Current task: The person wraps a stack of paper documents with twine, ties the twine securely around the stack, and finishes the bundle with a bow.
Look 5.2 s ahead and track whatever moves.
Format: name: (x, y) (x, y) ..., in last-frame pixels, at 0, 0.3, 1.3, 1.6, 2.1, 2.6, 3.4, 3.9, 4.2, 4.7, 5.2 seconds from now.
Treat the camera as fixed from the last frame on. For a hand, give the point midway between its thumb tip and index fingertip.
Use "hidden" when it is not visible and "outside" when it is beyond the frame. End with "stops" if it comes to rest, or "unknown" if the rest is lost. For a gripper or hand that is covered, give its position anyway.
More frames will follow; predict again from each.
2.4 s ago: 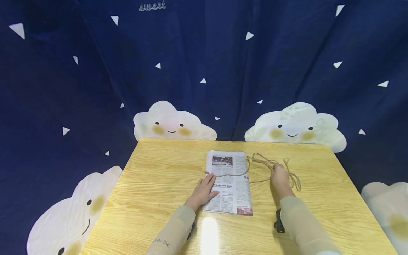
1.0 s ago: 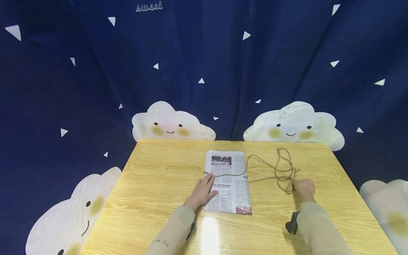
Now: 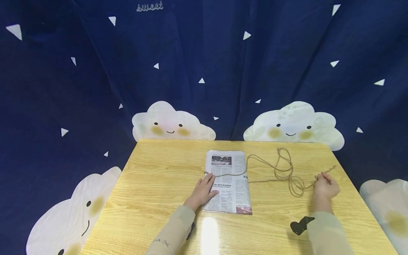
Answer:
length of brown twine: (274, 169) (274, 169) (272, 166) (271, 166) (270, 166) (268, 166) stops
right hand: (320, 172) (309, 157) (249, 164) (248, 165) (245, 167) (240, 168) (236, 170) (253, 166) (252, 168) (240, 169) (250, 163)

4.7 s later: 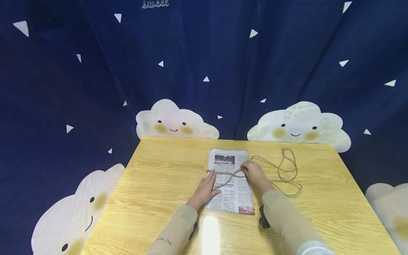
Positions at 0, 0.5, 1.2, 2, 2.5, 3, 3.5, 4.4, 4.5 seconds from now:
length of brown twine: (269, 164) (269, 165) (259, 175) (256, 169) (252, 174) (247, 177) (244, 177) (241, 178) (241, 178)
right hand: (243, 168) (254, 163) (262, 162) (269, 174) (278, 173) (280, 176) (281, 179) (259, 177) (259, 177)

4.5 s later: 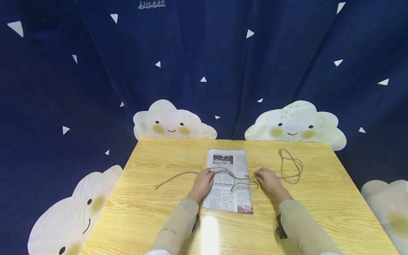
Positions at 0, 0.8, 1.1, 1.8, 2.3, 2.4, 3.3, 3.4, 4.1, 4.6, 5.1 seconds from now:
length of brown twine: (239, 178) (236, 174) (235, 173) (233, 170) (233, 169) (233, 169) (231, 172) (231, 172) (232, 171) (231, 172) (231, 175)
left hand: (216, 175) (201, 170) (194, 171) (196, 170) (207, 174) (208, 175) (194, 174) (194, 173) (214, 171) (214, 172) (208, 175)

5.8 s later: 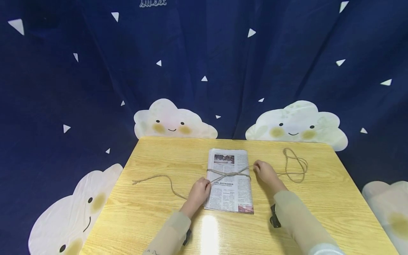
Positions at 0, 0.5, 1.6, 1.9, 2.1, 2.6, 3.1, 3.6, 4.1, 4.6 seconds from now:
length of brown twine: (230, 174) (230, 178) (230, 182) (230, 183) (230, 183) (228, 181) stops
left hand: (212, 184) (221, 200) (219, 207) (217, 205) (214, 202) (207, 191) (204, 182) (203, 180) (202, 181) (200, 188)
right hand: (256, 166) (248, 161) (244, 168) (245, 171) (247, 175) (248, 183) (245, 187) (244, 191) (248, 185) (253, 174)

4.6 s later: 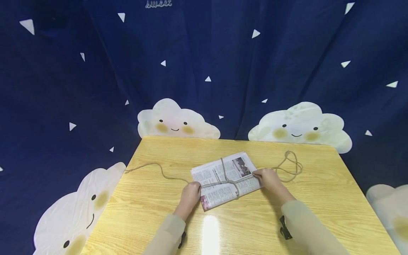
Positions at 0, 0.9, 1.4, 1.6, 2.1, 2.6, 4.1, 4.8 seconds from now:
stack of folded newspapers: (228, 180) (227, 180) (229, 179) (231, 179) (234, 181) stops
length of brown twine: (228, 181) (229, 181) (230, 181) (231, 182) (233, 184) (234, 186) (236, 184) (236, 184)
left hand: (202, 188) (200, 191) (199, 187) (200, 184) (204, 180) stops
right hand: (256, 174) (256, 174) (258, 177) (261, 180) (265, 188) (266, 193) (269, 182) (271, 185)

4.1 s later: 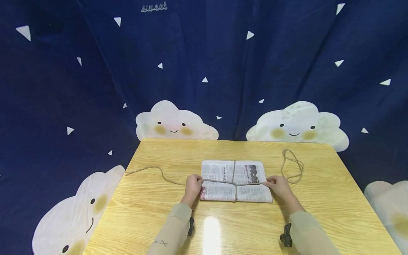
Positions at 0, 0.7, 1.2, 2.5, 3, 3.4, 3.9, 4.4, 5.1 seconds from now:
stack of folded newspapers: (235, 181) (235, 181) (236, 181) (239, 186) (240, 186) (240, 175) (242, 169) (241, 184) (239, 189)
length of brown twine: (235, 184) (235, 184) (235, 184) (238, 189) (239, 189) (240, 181) (242, 169) (241, 183) (239, 187)
left hand: (204, 180) (203, 182) (202, 180) (206, 183) (207, 182) (206, 174) (205, 168) (205, 176) (207, 186)
right hand: (268, 182) (269, 184) (269, 185) (273, 187) (275, 187) (277, 178) (279, 172) (278, 177) (275, 185)

